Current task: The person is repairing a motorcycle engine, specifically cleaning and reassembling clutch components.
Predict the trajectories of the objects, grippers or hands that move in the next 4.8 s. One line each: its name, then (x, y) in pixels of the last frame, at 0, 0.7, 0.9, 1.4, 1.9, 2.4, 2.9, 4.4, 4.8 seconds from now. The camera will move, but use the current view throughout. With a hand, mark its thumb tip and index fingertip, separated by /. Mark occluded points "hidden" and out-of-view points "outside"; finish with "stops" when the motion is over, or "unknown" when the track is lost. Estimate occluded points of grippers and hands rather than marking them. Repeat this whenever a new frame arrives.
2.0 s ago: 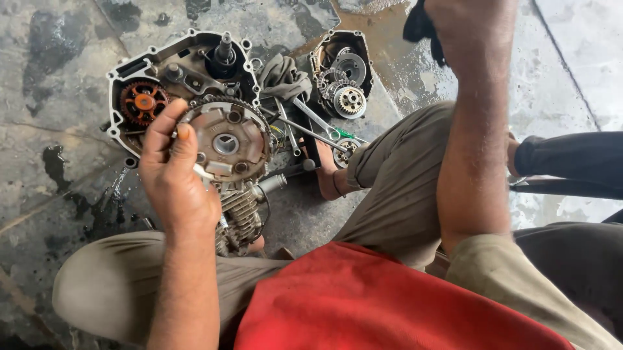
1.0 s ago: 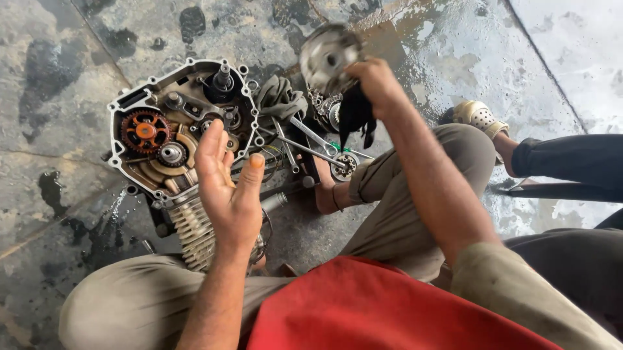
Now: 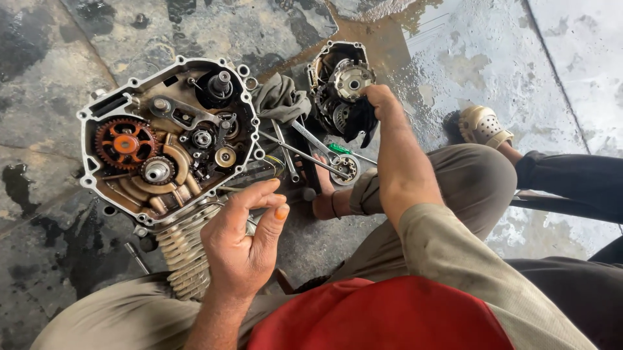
round metal clutch basket: (353, 83) (370, 113) stops
black cleaning rag: (360, 121) (394, 82) (418, 42) (410, 132) (394, 129) (388, 137) (392, 141) (323, 189) (269, 212)
small steel bushing sleeve: hidden hidden hidden hidden hidden hidden (152, 183) (211, 204) hidden
left hand: (285, 204)/(272, 183) (160, 217)/(151, 203) (80, 222)/(71, 203) (134, 153)/(127, 143) (248, 170)/(228, 159) (244, 166)/(225, 158) (154, 207)/(139, 170) (219, 221)/(201, 194) (283, 228)/(274, 196)
right hand: (360, 89)/(360, 94) (396, 37)/(405, 38) (426, 11)/outside (422, 120)/(414, 78) (418, 112)/(406, 79) (406, 117)/(399, 96) (405, 135)/(394, 86) (339, 161)/(339, 147) (274, 216)/(268, 196)

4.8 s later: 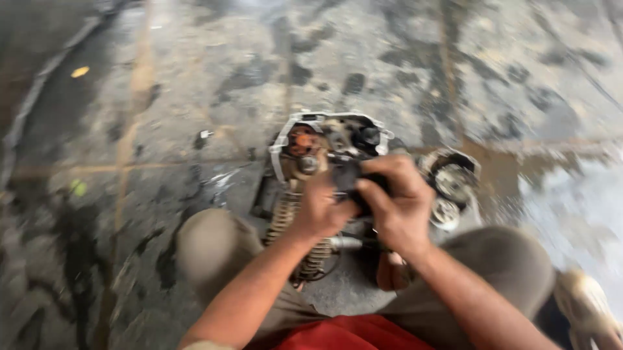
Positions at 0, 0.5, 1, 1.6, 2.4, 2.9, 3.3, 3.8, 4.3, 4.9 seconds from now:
black cleaning rag: (356, 183) (366, 190) (368, 168) (366, 159) (361, 210) (387, 203) (387, 198) (392, 189) (386, 194) (401, 203)
small steel bushing sleeve: hidden hidden hidden hidden hidden hidden (379, 196) (374, 194) (375, 198) (363, 191)
left hand: (359, 199)/(363, 176) (370, 189)/(351, 157) (353, 177)/(357, 173) (367, 191)/(358, 171) (365, 210)/(375, 203) (376, 199)/(369, 179) (381, 205)/(374, 177) (384, 205)/(373, 171) (378, 202)/(379, 189) (354, 184)/(367, 183)
right hand: (358, 186)/(362, 168) (381, 180)/(372, 158) (385, 144)/(380, 139) (376, 165)/(360, 169) (371, 223)/(376, 197) (378, 216)/(371, 211) (381, 213)/(371, 215) (386, 194)/(384, 185) (391, 191)/(392, 172) (433, 160)/(425, 159)

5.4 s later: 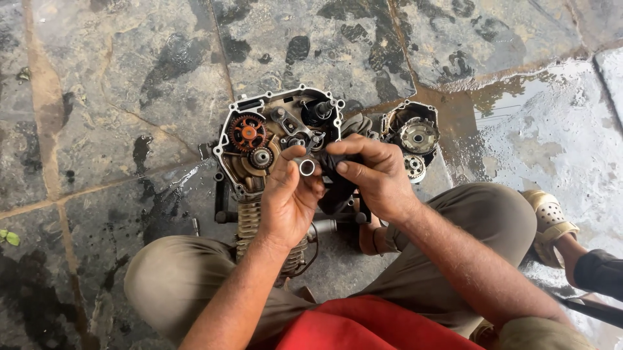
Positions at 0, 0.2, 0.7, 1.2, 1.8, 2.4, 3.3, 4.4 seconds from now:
black cleaning rag: (334, 183) (335, 173) (334, 188) (329, 201) (327, 184) (327, 189) (328, 195) (334, 193)
small steel bushing sleeve: (307, 167) (309, 169) (299, 184) (299, 177) (298, 169) (295, 168) (303, 171) (322, 164)
left hand: (291, 164)/(301, 150) (300, 166)/(308, 151) (326, 173)/(318, 162) (300, 173)/(301, 173) (287, 168)/(293, 150) (283, 168)/(289, 163) (302, 173)/(298, 163) (333, 173)/(319, 157)
right hand: (340, 167)/(332, 148) (342, 168)/(335, 154) (329, 173)/(329, 166) (315, 187)/(309, 166) (325, 174)/(323, 164) (323, 188)/(315, 173) (321, 174)/(323, 167) (341, 161)/(330, 151)

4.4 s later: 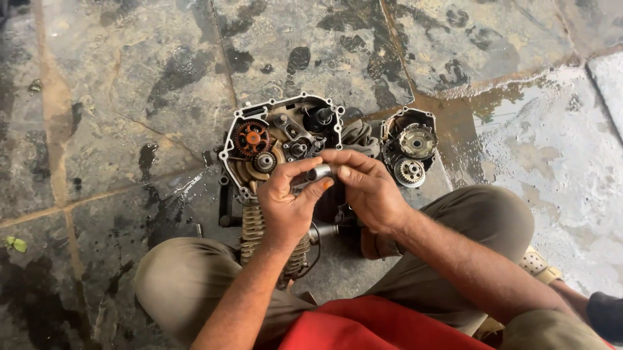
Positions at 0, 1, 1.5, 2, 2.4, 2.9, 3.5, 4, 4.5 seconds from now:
black cleaning rag: (333, 200) (334, 194) (352, 198) (371, 203) (387, 207) (332, 194) (347, 224) (350, 228) (351, 231)
small steel bushing sleeve: (320, 172) hidden hidden hidden (380, 162) (317, 166) (318, 172) (322, 181) (315, 179)
left hand: (331, 181)/(316, 166) (288, 157)/(289, 162) (293, 135)/(294, 120) (359, 158)/(352, 158) (360, 161)/(355, 156) (312, 156)/(308, 156) (304, 163)/(305, 159) (310, 165)/(305, 161) (295, 166)/(290, 165)

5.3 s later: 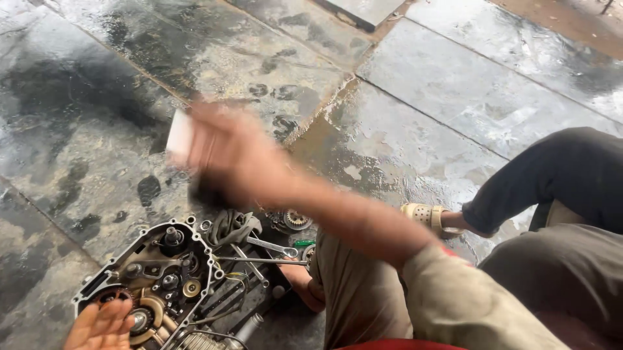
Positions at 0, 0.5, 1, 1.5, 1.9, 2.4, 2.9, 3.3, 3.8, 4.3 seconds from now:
black cleaning rag: (216, 191) (144, 309) (167, 302) (198, 263) (212, 271) (196, 279) (188, 308) (196, 282) (176, 288) (174, 284)
small steel bushing sleeve: (179, 134) (162, 201) (147, 262) (133, 318) (120, 312) (135, 308) (148, 308) (140, 307) hidden hidden
left hand: (92, 331)/(97, 307) (161, 309)/(180, 291) unknown
right hand: (200, 143)/(188, 136) (183, 312)/(167, 295) (179, 296)/(168, 281) (212, 255)/(193, 239) (209, 252)/(207, 251) (197, 268)/(187, 255) (191, 332)/(162, 303) (199, 294)/(182, 283) (185, 301)/(164, 282) (192, 305)/(169, 285)

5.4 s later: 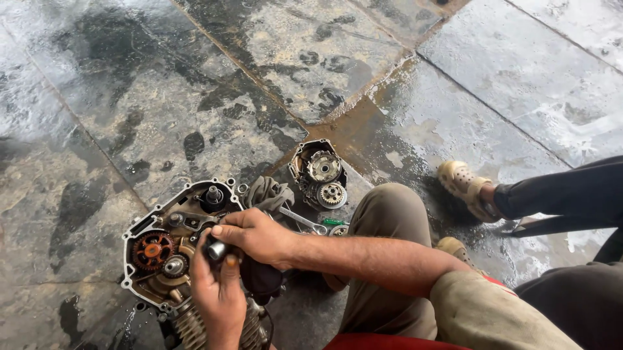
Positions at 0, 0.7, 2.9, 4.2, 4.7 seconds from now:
black cleaning rag: (259, 276) (252, 292) (155, 269) (154, 264) (184, 281)
small steel bushing sleeve: (216, 249) (191, 272) hidden (239, 238) (241, 202)
left hand: (230, 258)/(216, 234) (198, 269)/(207, 257) outside/(188, 288) (126, 301)/(143, 247) (115, 287)/(180, 269)
right hand: (214, 230)/(212, 244) (212, 277)/(206, 274) (212, 287)/(201, 285) (239, 249)/(230, 250) (246, 191)/(239, 188)

